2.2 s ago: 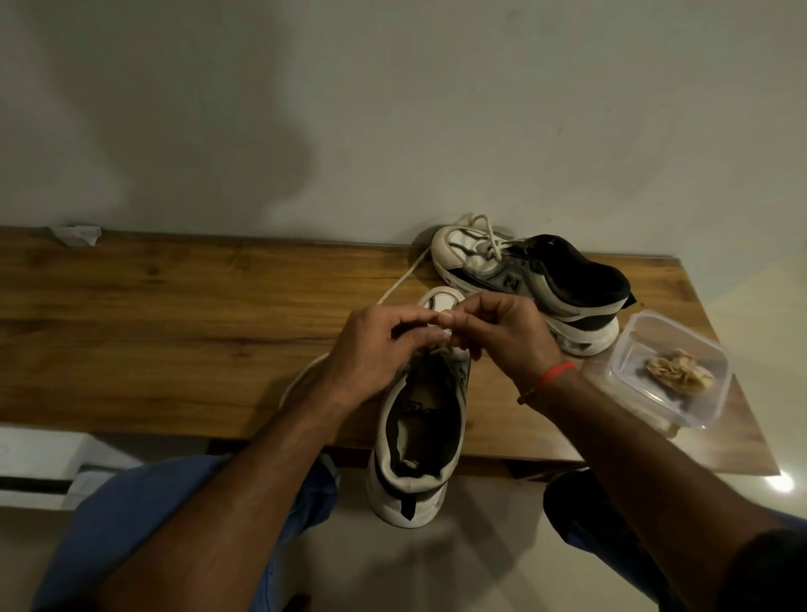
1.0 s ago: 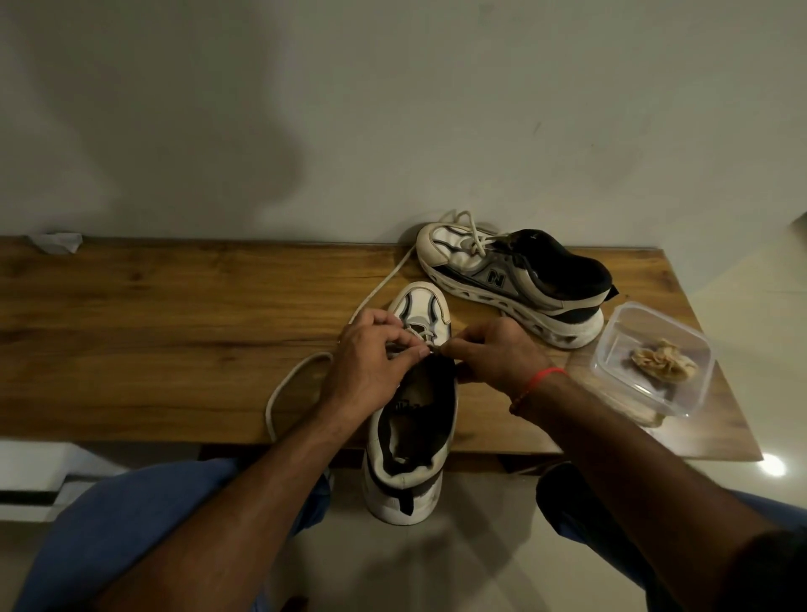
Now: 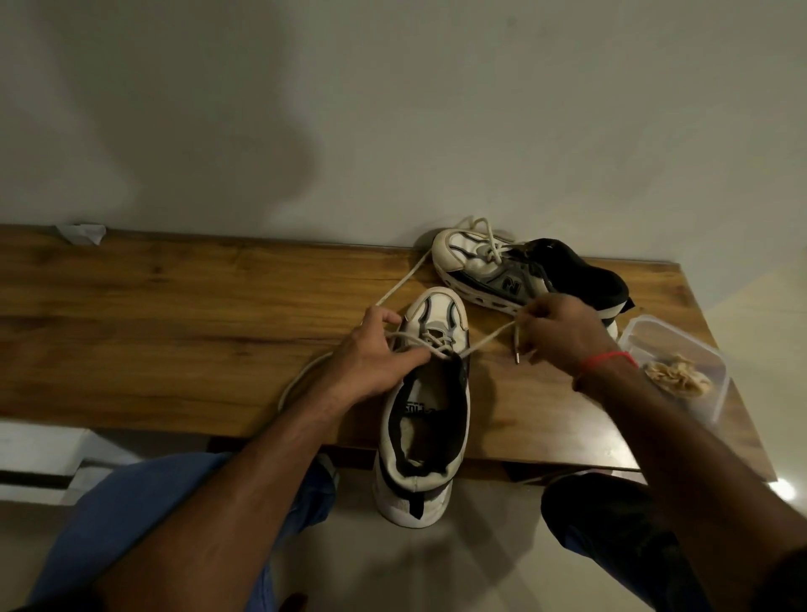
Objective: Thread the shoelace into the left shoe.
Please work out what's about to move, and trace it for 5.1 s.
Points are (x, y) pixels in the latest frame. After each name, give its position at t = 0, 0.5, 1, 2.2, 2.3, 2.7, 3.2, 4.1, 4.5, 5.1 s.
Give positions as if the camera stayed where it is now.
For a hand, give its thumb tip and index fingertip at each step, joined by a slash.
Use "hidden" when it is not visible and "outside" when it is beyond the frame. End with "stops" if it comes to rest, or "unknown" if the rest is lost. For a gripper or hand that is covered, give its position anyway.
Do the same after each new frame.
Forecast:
off-white shoelace: (440, 344) (436, 342) (441, 342) (431, 345) (430, 346) (428, 338) (448, 263) (521, 211) (510, 177) (494, 189)
left hand: (432, 351)/(402, 314) (428, 343)/(397, 314) (430, 344)/(391, 313) (399, 352)/(400, 359) (392, 349)/(391, 352) (401, 299)/(407, 293) (389, 26)/outside unknown
right hand: (522, 314)/(515, 317) (523, 301)/(518, 297) (542, 298)/(537, 283) (465, 349)/(459, 341) (476, 347)/(471, 340) (452, 319)/(449, 327) (550, 45)/(513, 55) unknown

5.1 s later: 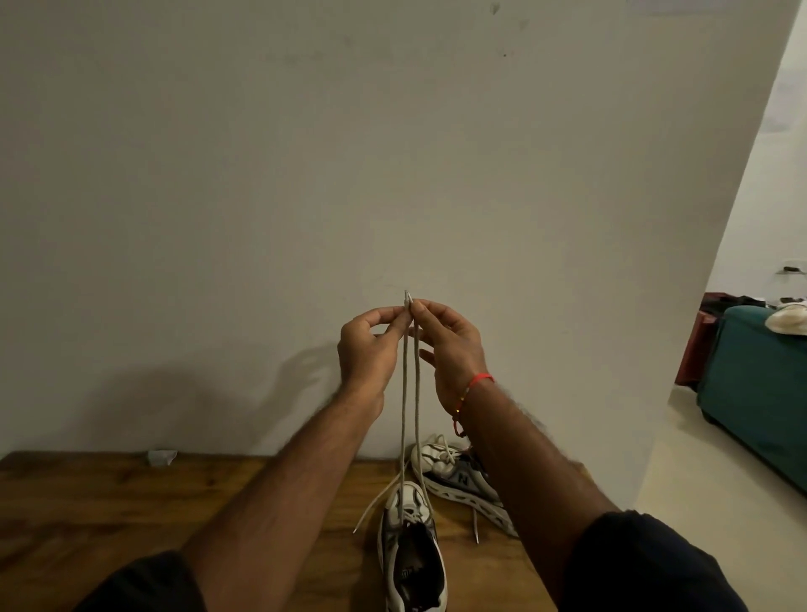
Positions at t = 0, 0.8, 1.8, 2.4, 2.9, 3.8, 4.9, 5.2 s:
off-white shoelace: (411, 419) (407, 512) (407, 522) (403, 525) (397, 530) (388, 541) (409, 505) (406, 515)
left hand: (408, 307)/(403, 306) (374, 511)/(357, 502) (389, 536)/(395, 531) (390, 523)/(396, 524) (395, 529)/(394, 539) (363, 525)/(356, 550) (391, 497)/(389, 492) (357, 489)/(348, 490)
right hand: (415, 303)/(411, 305) (439, 450)/(438, 452) (402, 534)/(405, 530) (391, 535)/(397, 521) (395, 540)/(400, 526) (402, 532)/(402, 526) (434, 475)/(424, 486) (429, 480)/(419, 476)

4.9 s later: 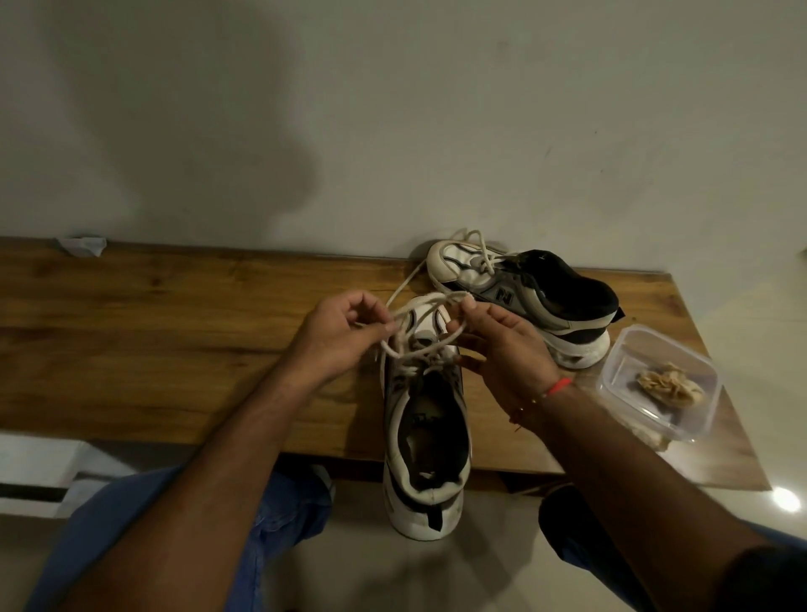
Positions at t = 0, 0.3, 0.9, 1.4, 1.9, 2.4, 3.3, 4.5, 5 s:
off-white shoelace: (424, 342) (417, 352) (400, 348) (402, 348) (408, 368) (417, 370) (420, 356) stops
left hand: (395, 328)/(392, 321) (341, 312)/(329, 310) (287, 272)/(302, 265) (272, 247)/(273, 244) (419, 340)/(414, 338) (443, 383)/(435, 377) (433, 369)/(429, 370) (431, 364)/(427, 365) (430, 364)/(425, 361)
right hand: (467, 301)/(449, 314) (459, 308)/(442, 299) (454, 335)/(441, 340) (447, 343)/(433, 321) (427, 380)/(441, 365) (449, 372)/(447, 379) (449, 374)/(441, 368) (447, 368)/(441, 364) (443, 379)/(443, 362)

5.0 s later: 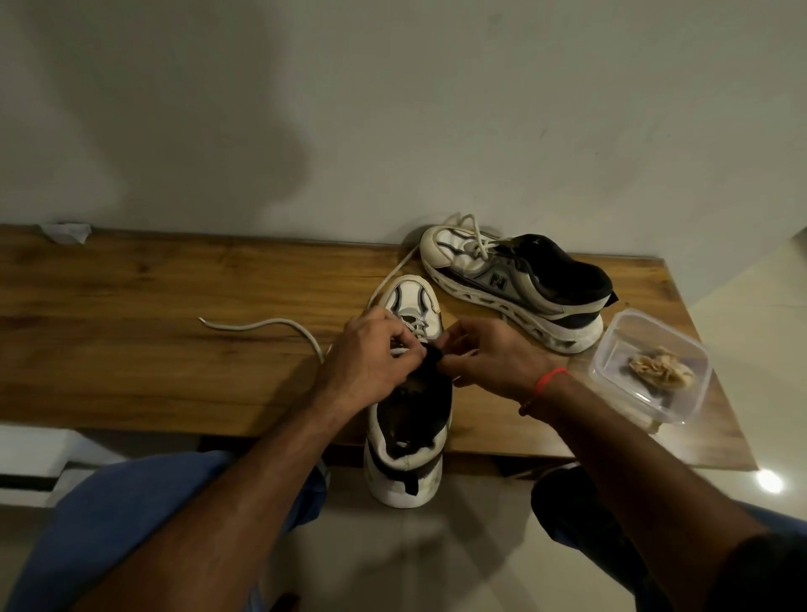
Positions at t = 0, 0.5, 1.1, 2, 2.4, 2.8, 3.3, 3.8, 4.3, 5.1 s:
off-white shoelace: (410, 337) (404, 342) (399, 337) (406, 339) (409, 334) (411, 335) (407, 335) (411, 334) (411, 336) (401, 238)
left hand: (423, 349)/(419, 346) (422, 348)/(419, 347) (421, 344)/(413, 347) (408, 349)/(413, 337) (396, 362)/(372, 302) (391, 363)/(342, 291) (398, 363)/(345, 296) (383, 343)/(383, 342) (358, 336)/(361, 345) outside
right hand: (437, 364)/(437, 347) (448, 353)/(442, 347) (441, 352)/(435, 347) (438, 342)/(430, 346) (493, 292)/(491, 270) (526, 295)/(522, 287) (499, 318)/(489, 284) (445, 340)/(436, 326) (455, 343)/(454, 340) (499, 62)/(478, 55)

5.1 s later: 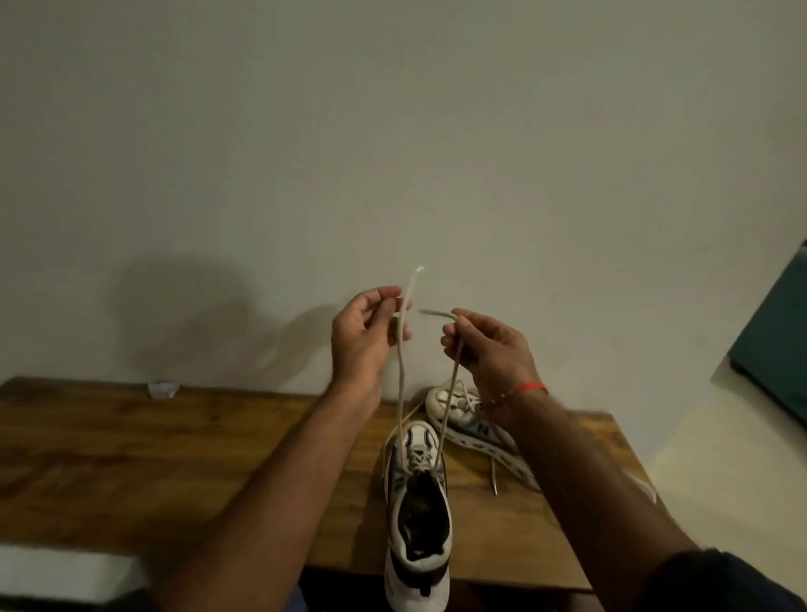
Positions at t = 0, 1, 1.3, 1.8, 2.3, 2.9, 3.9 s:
off-white shoelace: (420, 397) (441, 394) (444, 392) (443, 393) (418, 473) (416, 457) (413, 471)
left hand: (390, 304)/(398, 294) (450, 250)/(439, 243) (456, 246)/(447, 242) (454, 251)/(445, 249) (385, 398)/(386, 407) (417, 464)/(397, 457) (402, 477)/(405, 473)
right hand: (461, 324)/(453, 318) (471, 265)/(467, 266) (477, 251)/(470, 252) (477, 260)/(468, 259) (455, 390)/(453, 394) (431, 452)/(427, 450) (413, 481)/(417, 480)

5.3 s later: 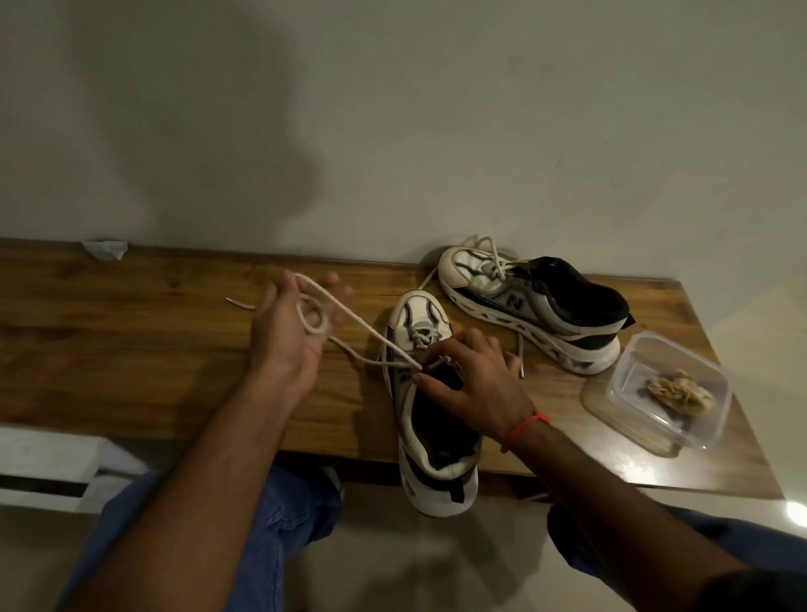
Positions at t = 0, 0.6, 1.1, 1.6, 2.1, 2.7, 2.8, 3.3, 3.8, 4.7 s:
off-white shoelace: (393, 348) (398, 368) (410, 361) (426, 344) (406, 345) (404, 353) (402, 352) (395, 368) (425, 357) (425, 349)
left hand: (291, 273)/(315, 276) (381, 328)/(364, 353) (399, 342)/(398, 330) (436, 356)/(436, 348) (318, 291)/(330, 279) (316, 272)/(312, 255) (305, 265)/(303, 257) (346, 283)/(350, 263) (444, 378)/(439, 374) (433, 362)/(431, 362)
right hand: (416, 378)/(422, 356) (420, 370)/(423, 352) (432, 353)/(427, 348) (475, 302)/(458, 304) (448, 349)/(445, 366) (452, 324)/(453, 263) (453, 323)/(446, 287) (441, 382)/(447, 361) (454, 370)/(452, 369) (453, 372)/(449, 356)

